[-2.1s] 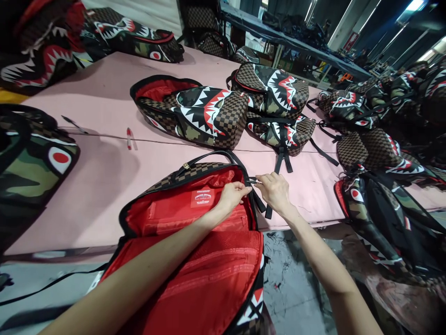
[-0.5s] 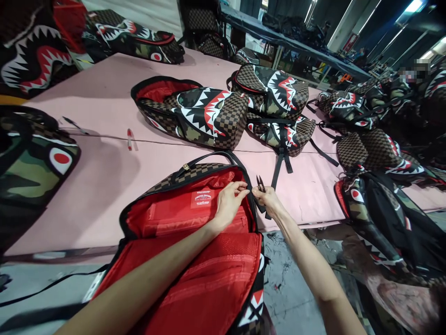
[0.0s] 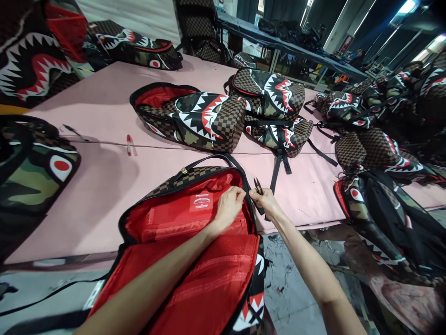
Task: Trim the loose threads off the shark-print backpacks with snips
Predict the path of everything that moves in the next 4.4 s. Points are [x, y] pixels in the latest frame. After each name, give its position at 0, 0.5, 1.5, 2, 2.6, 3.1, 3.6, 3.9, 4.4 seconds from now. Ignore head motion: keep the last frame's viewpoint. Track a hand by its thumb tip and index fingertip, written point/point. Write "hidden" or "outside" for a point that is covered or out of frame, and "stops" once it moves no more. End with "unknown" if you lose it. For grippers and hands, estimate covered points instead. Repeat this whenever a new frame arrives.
small black thread snips: [259, 188] [253, 192] [253, 191] [255, 224] [256, 197] [256, 195] [272, 201] [261, 204] [260, 202]
left hand: [244, 193]/[245, 197] [244, 195]/[244, 199] [246, 198]/[245, 201] [248, 192]/[243, 187] [243, 194]/[243, 188] [243, 193]/[243, 188] [246, 198]/[240, 199] stops
right hand: [249, 192]/[255, 198] [256, 196]/[258, 193] [257, 193]/[257, 192] [249, 223]/[242, 214] [252, 201]/[253, 192] [248, 197]/[249, 192] [259, 202]/[260, 209] [257, 207]/[257, 202] [256, 204]/[254, 203]

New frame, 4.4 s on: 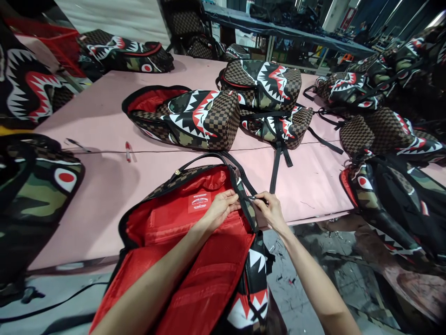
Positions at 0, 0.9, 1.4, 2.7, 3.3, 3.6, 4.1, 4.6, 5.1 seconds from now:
small black thread snips: [258, 198] [250, 180] [243, 177] [243, 185] [245, 188] [240, 192] [247, 197] [252, 192] [242, 183]
left hand: [241, 195]/[239, 196] [234, 181]/[233, 177] stops
right hand: [254, 200]/[252, 200] [244, 179]/[242, 178] [239, 179]/[237, 177] [239, 185]/[234, 184] [243, 185]/[238, 184] [240, 184]/[233, 183] [245, 192]/[237, 190] [250, 187]/[245, 187] [239, 181]/[232, 177]

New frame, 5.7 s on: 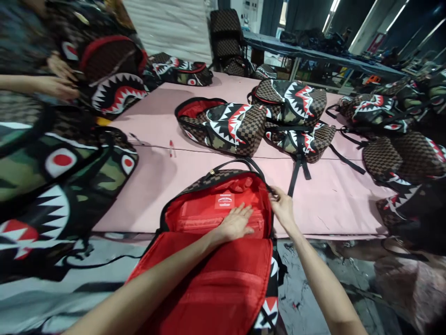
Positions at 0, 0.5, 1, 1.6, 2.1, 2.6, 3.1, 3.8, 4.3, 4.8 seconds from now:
shark-print backpack with red lining: [216, 253] [216, 268] [213, 268] [207, 281] [201, 316] [213, 305] [211, 305] [217, 293] [219, 294] [219, 297]
small black thread snips: [274, 195] [236, 212] [255, 166] [265, 206] [211, 247] [221, 237] [250, 228] [295, 215] [300, 267] [302, 267]
left hand: [254, 227]/[255, 209] [257, 248]/[258, 223] [252, 243]/[258, 221] [214, 250]/[211, 250] [202, 303]/[198, 288] [208, 292]/[202, 284] [217, 263]/[215, 259] [222, 252]/[223, 248] [180, 271]/[195, 253] unknown
right hand: [269, 197]/[267, 187] [243, 207]/[231, 204] [239, 171]/[237, 170] [251, 206]/[245, 203] [218, 245]/[205, 237] [228, 242]/[225, 237] [204, 181]/[196, 170] [280, 215]/[274, 209] [291, 260]/[285, 253] [294, 253]/[291, 265]

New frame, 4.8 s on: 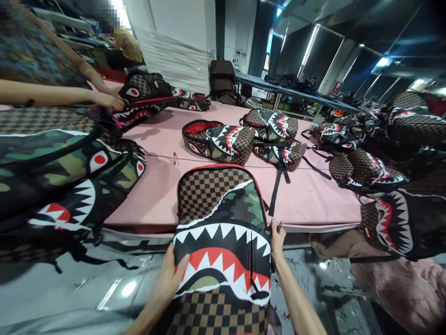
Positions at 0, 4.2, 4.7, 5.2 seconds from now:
shark-print backpack with red lining: [222, 251] [240, 235] [224, 235] [231, 265]
small black thread snips: [279, 227] hidden [283, 217] [275, 261]

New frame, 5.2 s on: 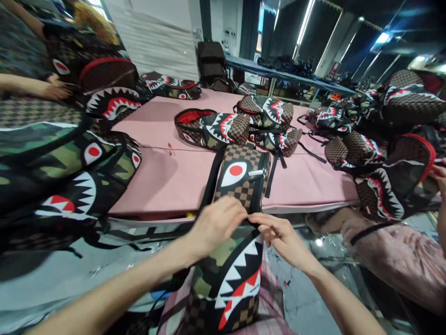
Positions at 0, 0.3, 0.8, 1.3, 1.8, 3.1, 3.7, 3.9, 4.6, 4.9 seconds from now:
shark-print backpack with red lining: [233, 237] [241, 246] [239, 240] [237, 232] [236, 229] [226, 227] [228, 234] [229, 235] [231, 230] [228, 226]
small black thread snips: [272, 232] [255, 247] [259, 259] hidden hidden [256, 255] [245, 237] [238, 236] hidden hidden
left hand: [244, 215]/[247, 216] [241, 229]/[259, 202] [236, 250]/[239, 237] [215, 269]/[224, 276] [212, 264]/[219, 272] [191, 202]/[190, 200] [230, 217]/[247, 190] [233, 209]/[249, 190] [219, 264]/[230, 266] [217, 268]/[229, 274]
right hand: [259, 229]/[247, 223] [250, 256]/[260, 250] [250, 257]/[251, 263] [249, 273]/[242, 272] [246, 273]/[240, 272] [251, 248]/[238, 240] [251, 229]/[241, 225] [242, 234]/[232, 234] [251, 263]/[248, 267] [251, 274]/[247, 276]

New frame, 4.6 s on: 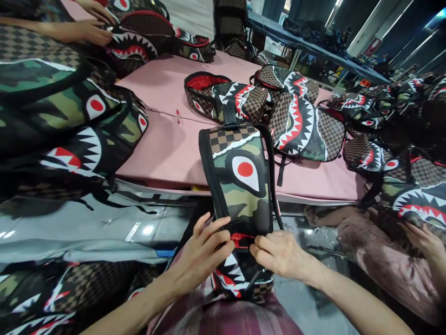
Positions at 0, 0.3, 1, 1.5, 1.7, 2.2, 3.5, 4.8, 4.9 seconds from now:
shark-print backpack with red lining: [238, 212] [235, 207] [239, 203] [235, 214] [247, 173] [244, 135] [228, 127] [219, 127] [219, 127]
small black thread snips: hidden hidden hidden [264, 268] [276, 273] [290, 131] hidden hidden hidden
left hand: [225, 245]/[234, 248] [221, 247]/[232, 255] [226, 177]/[222, 153] [230, 136]/[225, 137] unknown
right hand: [256, 249]/[252, 252] [255, 259]/[250, 259] [258, 253]/[252, 246] [256, 254]/[249, 260] [255, 265]/[248, 256] [291, 124]/[290, 97] [304, 93]/[295, 84] [259, 87]/[253, 80] [260, 90]/[254, 82]

